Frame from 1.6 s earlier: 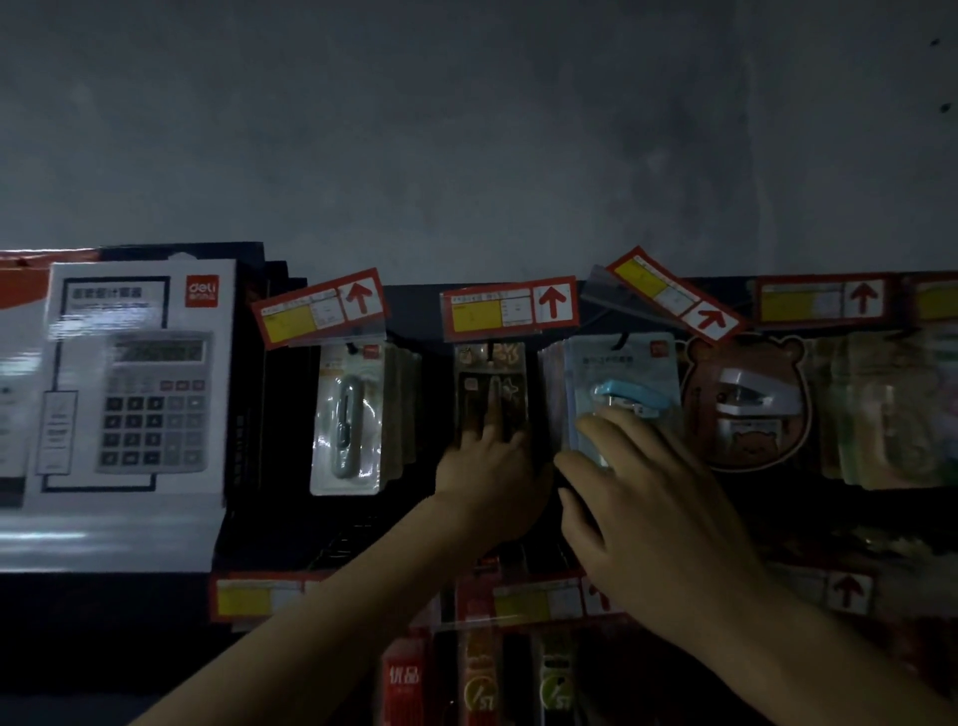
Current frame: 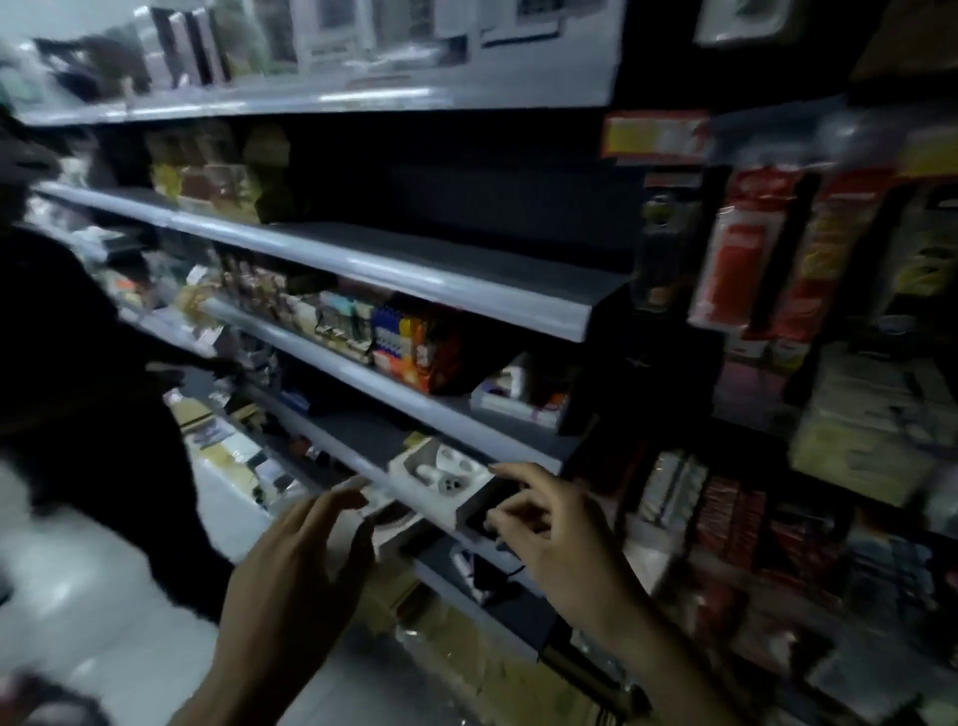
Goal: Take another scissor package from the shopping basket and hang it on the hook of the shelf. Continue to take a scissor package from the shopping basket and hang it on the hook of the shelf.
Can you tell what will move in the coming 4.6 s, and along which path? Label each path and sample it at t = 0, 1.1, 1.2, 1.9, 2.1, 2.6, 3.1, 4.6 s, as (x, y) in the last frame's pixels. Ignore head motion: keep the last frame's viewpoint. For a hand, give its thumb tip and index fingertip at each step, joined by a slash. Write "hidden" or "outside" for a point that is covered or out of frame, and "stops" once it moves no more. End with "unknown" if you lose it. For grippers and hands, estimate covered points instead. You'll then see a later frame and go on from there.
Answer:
left hand: (369, 543)/(365, 505) outside outside outside outside outside outside outside
right hand: (490, 507)/(481, 469) outside outside outside outside outside outside outside

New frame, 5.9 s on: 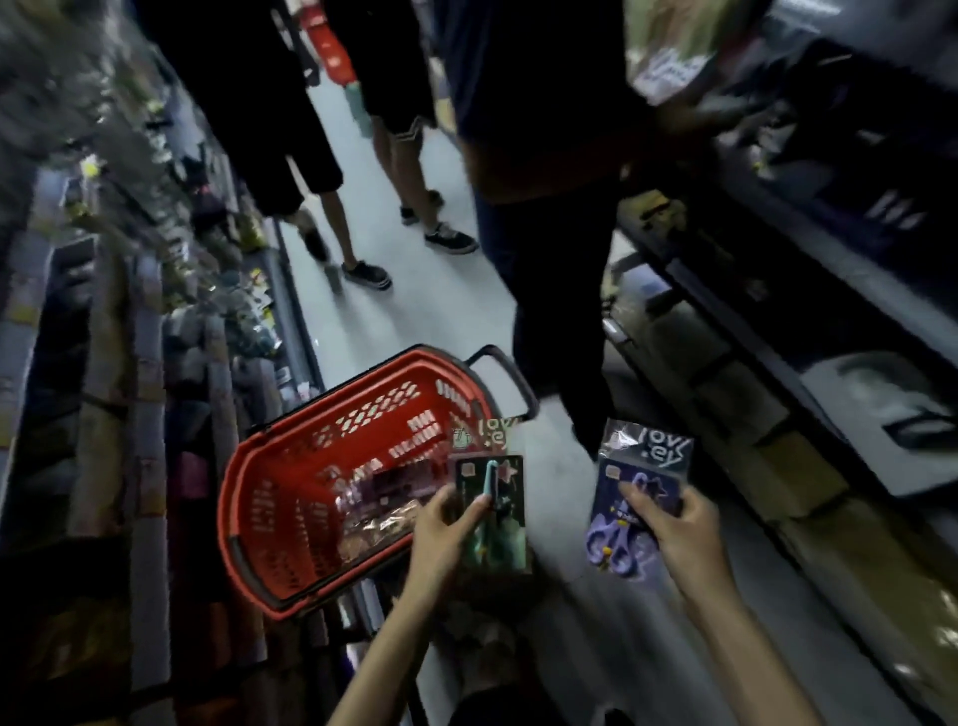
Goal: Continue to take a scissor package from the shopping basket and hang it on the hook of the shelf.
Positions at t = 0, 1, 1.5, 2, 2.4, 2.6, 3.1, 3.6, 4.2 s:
green scissors package: (489, 501) outside hidden hidden hidden hidden hidden hidden hidden
left hand: (485, 500)/(484, 499) outside unknown

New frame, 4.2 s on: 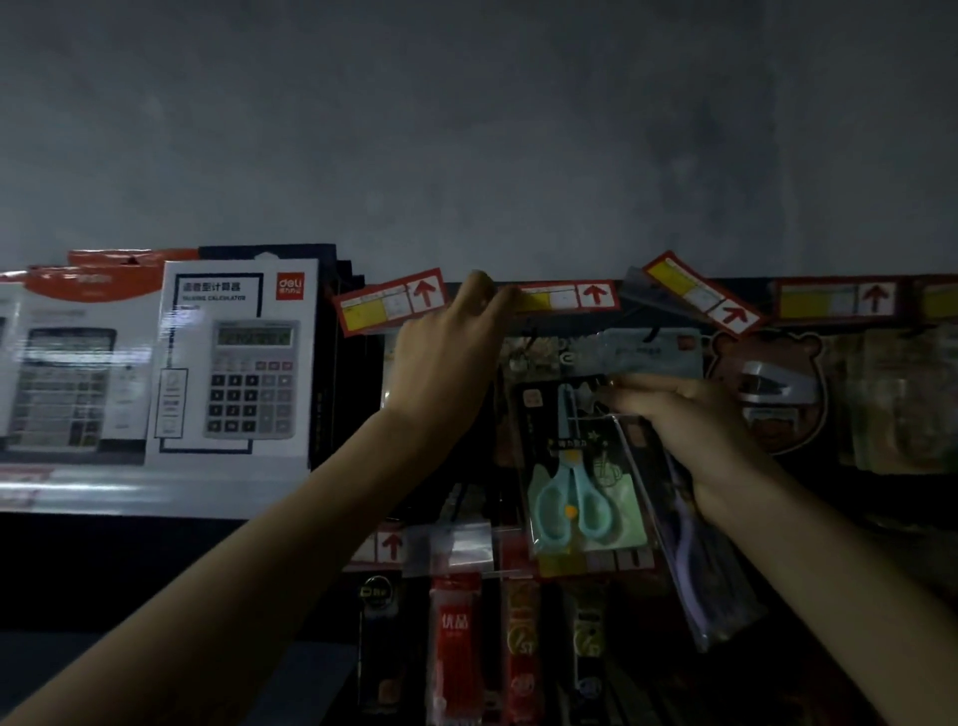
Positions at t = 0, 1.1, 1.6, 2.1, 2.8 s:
green scissors package: (575, 454) (551, 412) (542, 419) (537, 418) (535, 419)
purple scissors package: (681, 531) (637, 474) (662, 514) (685, 594) (626, 594)
left hand: (490, 341)/(505, 285) (501, 327)/(492, 304) (534, 450)/(502, 443) (540, 445)/(511, 460) (524, 451)/(522, 467)
right hand: (598, 390)/(592, 382) (573, 358)/(576, 354) (569, 388)/(579, 381) (559, 469)/(559, 428) (578, 428)/(567, 423)

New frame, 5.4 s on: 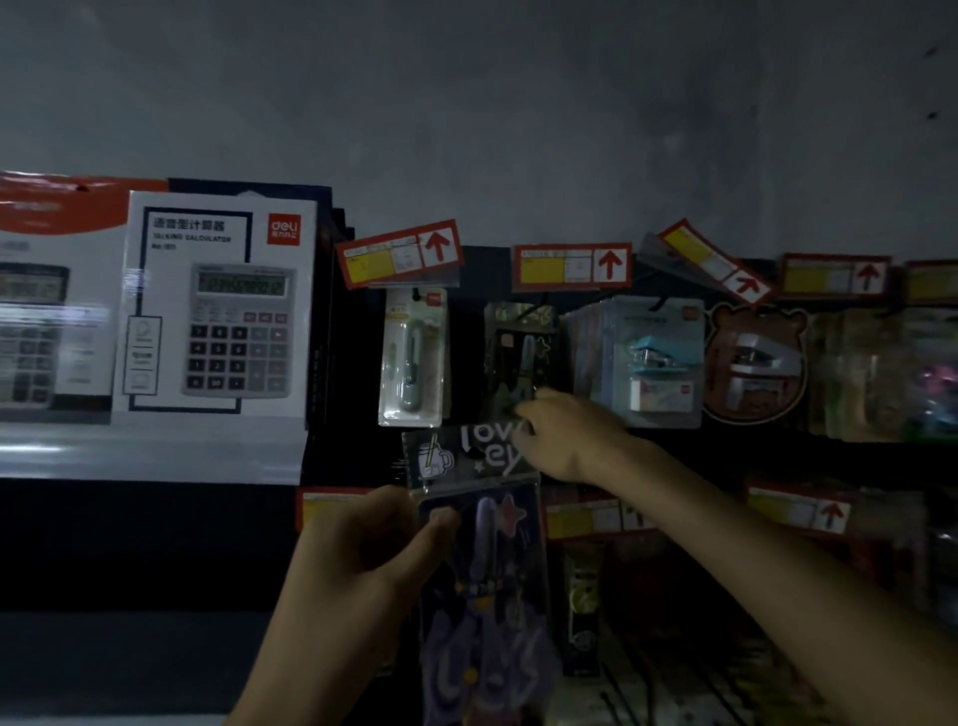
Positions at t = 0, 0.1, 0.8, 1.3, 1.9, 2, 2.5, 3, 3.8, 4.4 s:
green scissors package: (522, 367) (522, 364) (527, 367) (554, 322) (554, 322) (554, 322) (554, 322) hidden hidden hidden
purple scissors package: (482, 576) (481, 573) (502, 581) (518, 587) (591, 466) (589, 463) (596, 424) (588, 419) (559, 375) (556, 386)
red and yellow price tag with arrow: (572, 266) (572, 266) (572, 266) (572, 266) (572, 266) (572, 266) (572, 266) (576, 260) (569, 228) (571, 266)
right hand: (510, 422)/(521, 425) (509, 422)/(523, 439) (484, 429)/(504, 412) (573, 491)/(553, 483) (623, 502)/(603, 488) (621, 490)/(600, 481) (623, 419)/(614, 411) (605, 408)/(602, 425) (576, 366)/(574, 375) (585, 377)/(581, 388)

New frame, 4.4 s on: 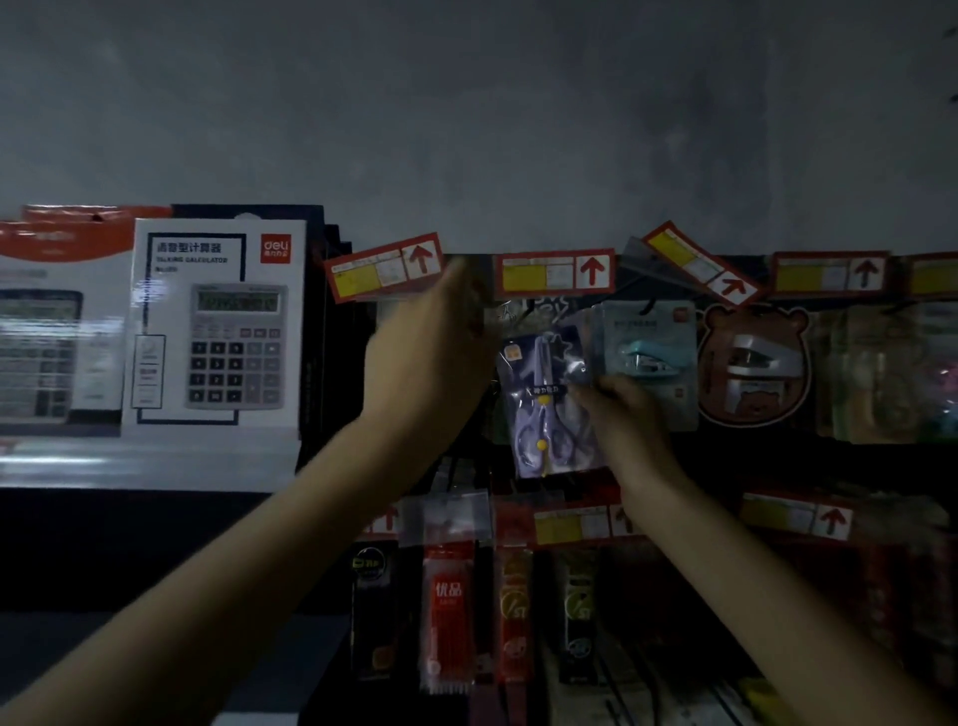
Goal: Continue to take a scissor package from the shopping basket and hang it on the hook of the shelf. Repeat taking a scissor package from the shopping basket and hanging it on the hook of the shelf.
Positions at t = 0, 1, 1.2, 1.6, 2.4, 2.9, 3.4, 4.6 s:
purple scissors package: (545, 392) (525, 383) (524, 382) (528, 367) (522, 360) (524, 366) (552, 370) hidden
left hand: (492, 312)/(487, 288) (512, 468)/(519, 443) (509, 430)/(513, 397) (542, 414)/(541, 331) (566, 378)/(534, 321) (571, 376)/(539, 322) (586, 434)/(559, 364) unknown
right hand: (574, 383)/(570, 395) (559, 402)/(572, 390) (555, 412)/(577, 379) (554, 434)/(546, 357) (608, 413)/(586, 368) (619, 426)/(595, 387) (609, 442)/(602, 388) unknown

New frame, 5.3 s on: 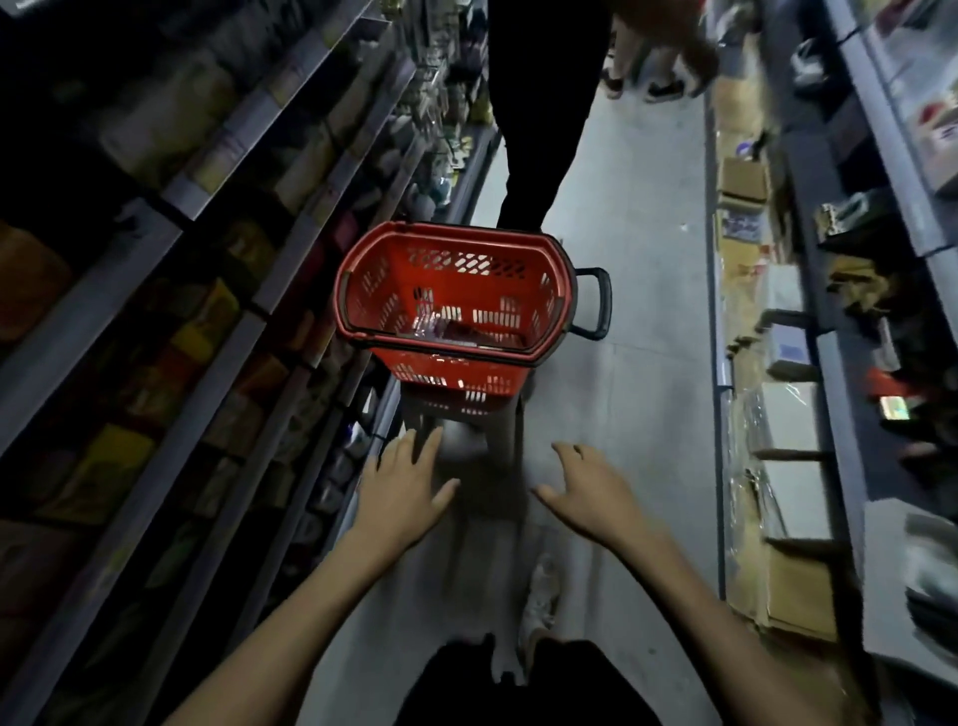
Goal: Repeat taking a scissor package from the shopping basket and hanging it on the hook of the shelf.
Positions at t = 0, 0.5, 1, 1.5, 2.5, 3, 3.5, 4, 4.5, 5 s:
purple scissors package: hidden hidden hidden hidden (446, 339) (441, 279) (440, 250) (472, 256) (552, 325) outside
purple scissors package: hidden (460, 343) (460, 343) (460, 343) (465, 344) (475, 290) (494, 251) (565, 278) (614, 446) outside
left hand: (454, 479)/(431, 432) (408, 360)/(414, 337) (418, 325)/(407, 330) (403, 319)/(401, 304) (403, 315)/(399, 326) (423, 289)/(415, 297) (444, 239)/(452, 252) (471, 246)/(476, 254) (560, 316)/(568, 315) outside
right hand: (532, 486)/(556, 449) (504, 331)/(504, 326) (484, 303)/(492, 321) (471, 335)/(476, 330) (466, 344)/(464, 333) (476, 277)/(474, 274) (498, 228)/(491, 224) (575, 252)/(574, 250) (654, 410)/(647, 405) outside

